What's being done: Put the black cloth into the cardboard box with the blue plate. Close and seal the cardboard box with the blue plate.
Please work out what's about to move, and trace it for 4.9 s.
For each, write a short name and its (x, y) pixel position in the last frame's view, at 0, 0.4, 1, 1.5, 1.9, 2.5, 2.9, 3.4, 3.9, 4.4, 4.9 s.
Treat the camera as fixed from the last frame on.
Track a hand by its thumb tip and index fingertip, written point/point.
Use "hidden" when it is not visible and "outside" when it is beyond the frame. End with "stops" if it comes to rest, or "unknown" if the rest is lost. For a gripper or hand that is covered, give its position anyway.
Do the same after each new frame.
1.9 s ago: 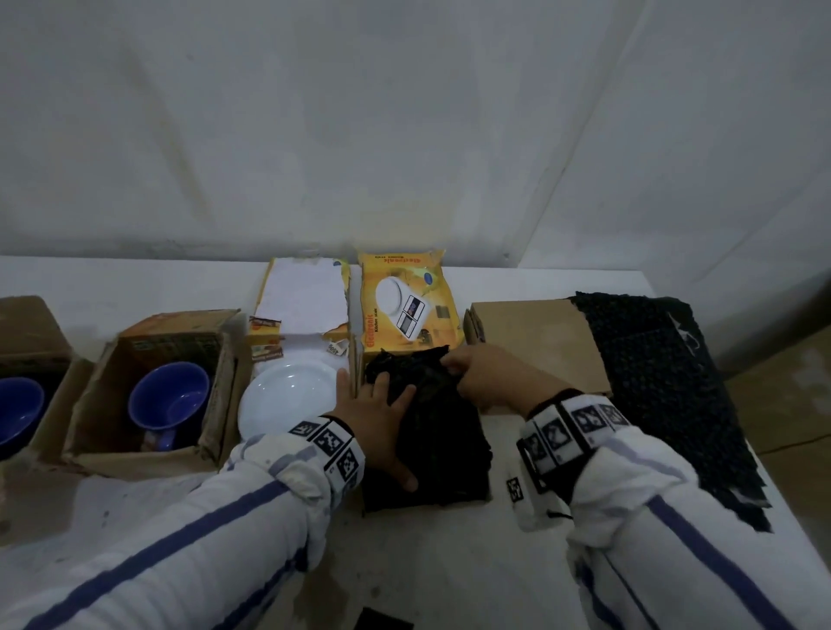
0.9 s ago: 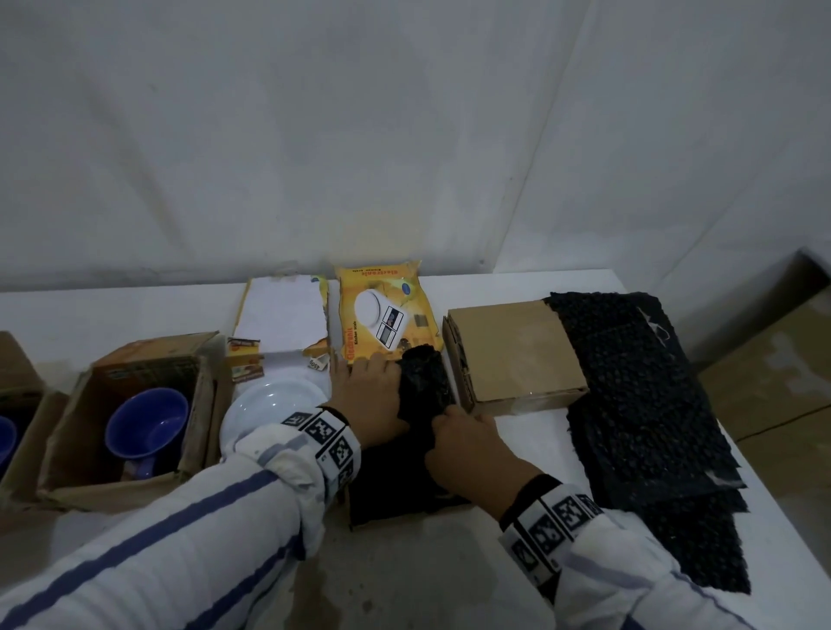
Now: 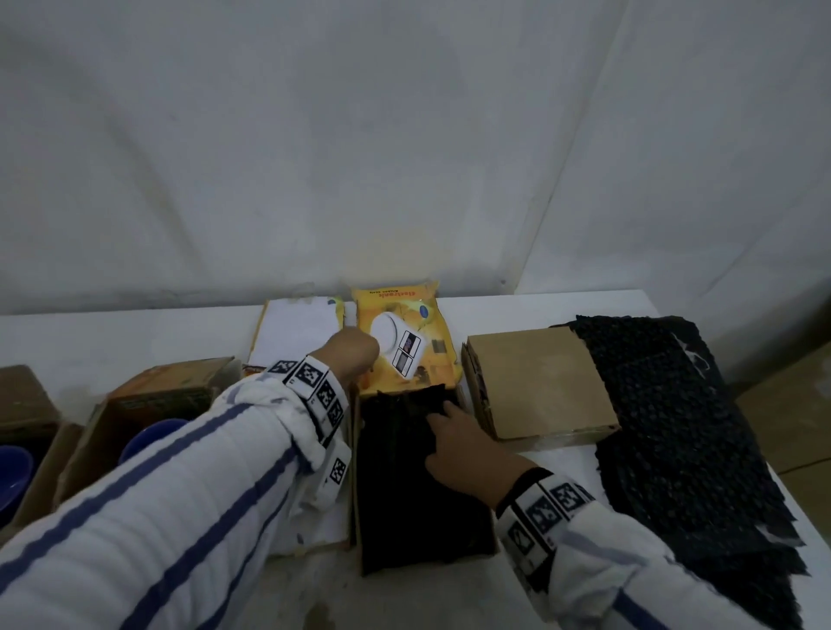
flat cardboard box with yellow-lined lid: (415, 422) (418, 408) (424, 446) (424, 494) (423, 505) (423, 507) (434, 482) (429, 394) (427, 371) (426, 367) (422, 365)
left hand: (362, 366)/(368, 369) (379, 345)/(376, 349) (354, 388)/(377, 380) (360, 473)/(382, 463) (352, 522)/(370, 490) (353, 533)/(358, 488) (360, 485)/(372, 482) (347, 366)/(362, 377) (348, 357)/(354, 322) (347, 342)/(345, 307) (348, 337)/(347, 300)
right hand: (428, 456)/(430, 424) (448, 419)/(438, 392) (474, 406)/(458, 390) (482, 467)/(461, 448) (485, 514)/(468, 493) (491, 532)/(473, 480) (498, 467)/(495, 467) (505, 347)/(490, 369) (508, 320)/(498, 331) (508, 307)/(494, 329) (505, 310)/(490, 331)

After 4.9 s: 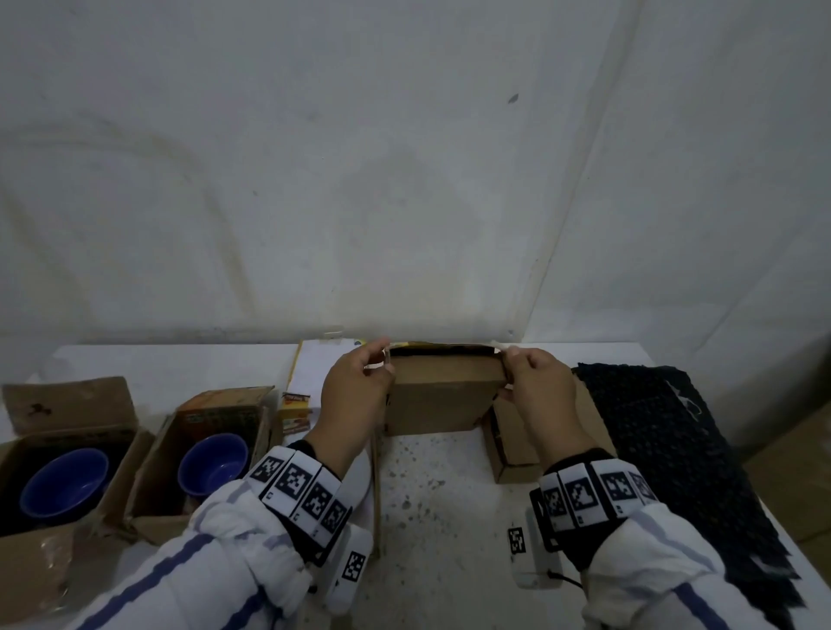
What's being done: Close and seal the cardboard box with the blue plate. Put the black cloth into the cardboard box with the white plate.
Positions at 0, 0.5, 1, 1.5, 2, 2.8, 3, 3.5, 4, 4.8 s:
flat cardboard box with yellow-lined lid: (444, 388) (441, 385) (441, 389) (435, 424) (440, 418) stops
small black cloth piece: hidden hidden hidden hidden hidden (663, 427) (657, 415) (460, 435) (341, 531) (363, 527)
left hand: (386, 362)/(385, 333) (394, 347)/(397, 339) (395, 359)/(398, 355) (401, 466)/(409, 443) (494, 438)/(496, 428) (612, 437)/(612, 416) (659, 441)/(632, 389) (443, 428)/(440, 418) (331, 525)/(337, 502) (379, 478)/(377, 474)
right hand: (513, 344)/(501, 361) (508, 347)/(503, 369) (492, 356)/(486, 342) (496, 457)/(482, 456) (574, 445)/(555, 441) (666, 444)/(659, 456) (649, 410)/(662, 422) (458, 428)/(450, 391) (342, 525)/(343, 518) (399, 475)/(390, 483)

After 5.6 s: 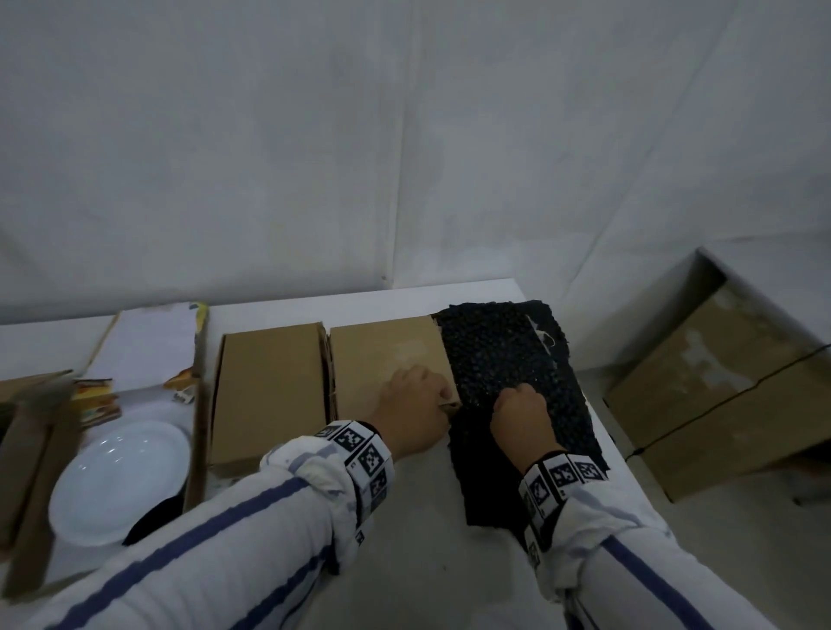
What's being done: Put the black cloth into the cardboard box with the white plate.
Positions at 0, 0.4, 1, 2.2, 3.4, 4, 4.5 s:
small black cloth piece: hidden (486, 394) (499, 376) (170, 434) (44, 582) (56, 569) (67, 559)
left hand: (440, 404)/(448, 392) (448, 400)/(458, 380) (445, 411)/(448, 389) (201, 410)/(204, 386) (110, 509)/(120, 501) (394, 397)/(403, 381) (425, 399)/(434, 380)
right hand: (502, 410)/(502, 410) (490, 392)/(492, 401) (502, 403)/(497, 416) (194, 433)/(189, 385) (153, 511)/(158, 516) (454, 387)/(465, 375) (466, 400)/(457, 378)

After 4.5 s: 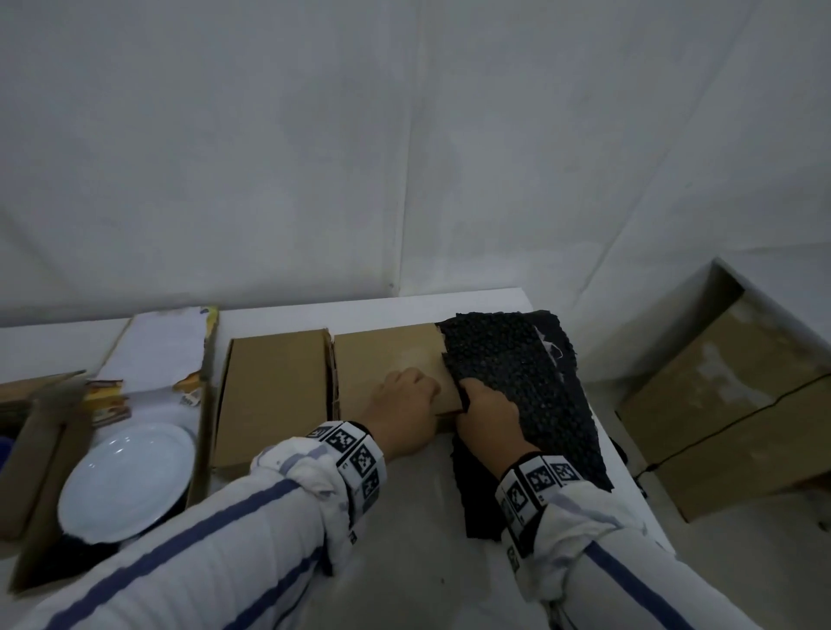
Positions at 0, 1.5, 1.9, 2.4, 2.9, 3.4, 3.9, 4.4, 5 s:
small black cloth piece: (460, 383) (169, 411) (167, 409) (165, 403) (165, 403) (165, 403) (165, 403) hidden hidden
small black cloth piece: hidden hidden hidden hidden hidden (496, 378) (411, 352) (154, 396) (117, 401)
left hand: (427, 408)/(436, 389) (164, 473)/(171, 430) (163, 450)/(164, 417) (309, 390)/(317, 370) (443, 406)/(447, 384) (442, 406)/(446, 384) (421, 372)/(430, 363) (117, 395)/(112, 387) (113, 443)/(119, 423)
right hand: (468, 410)/(460, 387) (163, 424)/(180, 425) (182, 410)/(185, 408) (369, 379)/(360, 373) (498, 403)/(500, 400) (486, 395)/(494, 393) (406, 362)/(406, 365) (186, 399)/(169, 392) (126, 435)/(135, 422)

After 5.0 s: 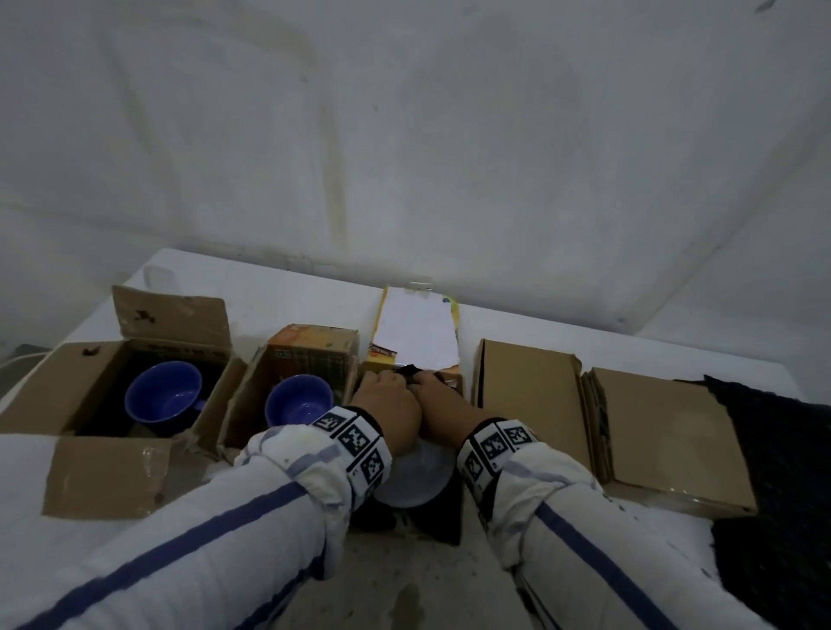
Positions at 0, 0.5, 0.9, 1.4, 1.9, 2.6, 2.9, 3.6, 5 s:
small black cloth piece: (400, 374) (386, 382) (381, 385) (382, 383) (393, 378) (393, 378) (393, 378) (393, 378) hidden
large black cloth sheet: (786, 474) (786, 474) (786, 474) (786, 474) (786, 474) (786, 474) (798, 479) (812, 485) (416, 402)
left hand: (406, 416)/(399, 396) (412, 419)/(393, 393) (407, 422)/(390, 388) (406, 420)/(393, 396) (507, 402)/(505, 385) (747, 497)/(756, 481) (791, 484)/(776, 507) outside (400, 439)/(402, 434)
right hand: (406, 409)/(403, 396) (438, 412)/(433, 410) (435, 412)/(434, 411) (443, 433)/(451, 439) (544, 416)/(526, 403) (759, 516)/(770, 511) (821, 492)/outside (820, 516)/outside (443, 484)/(444, 433)

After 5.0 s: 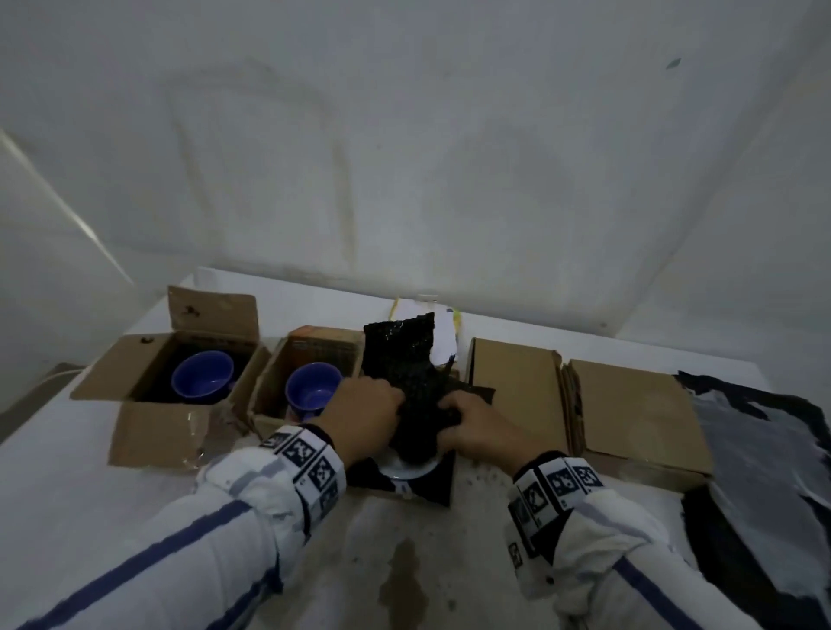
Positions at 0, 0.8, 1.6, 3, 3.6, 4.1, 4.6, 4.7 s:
large black cloth sheet: (413, 387) (414, 404) (409, 415) (426, 435) stops
left hand: (396, 406)/(398, 405) (392, 437)/(390, 412) (438, 454)/(421, 411) (402, 388)/(393, 377) (405, 380)/(399, 369) (408, 387)/(403, 368) (408, 383)/(407, 362) (419, 408)/(412, 359)
right hand: (432, 442)/(435, 406) (444, 425)/(445, 416) (417, 367)/(402, 342) (422, 380)/(437, 372) (418, 389)/(409, 363) (422, 390)/(414, 367) (425, 390)/(419, 367) (426, 403)/(418, 365)

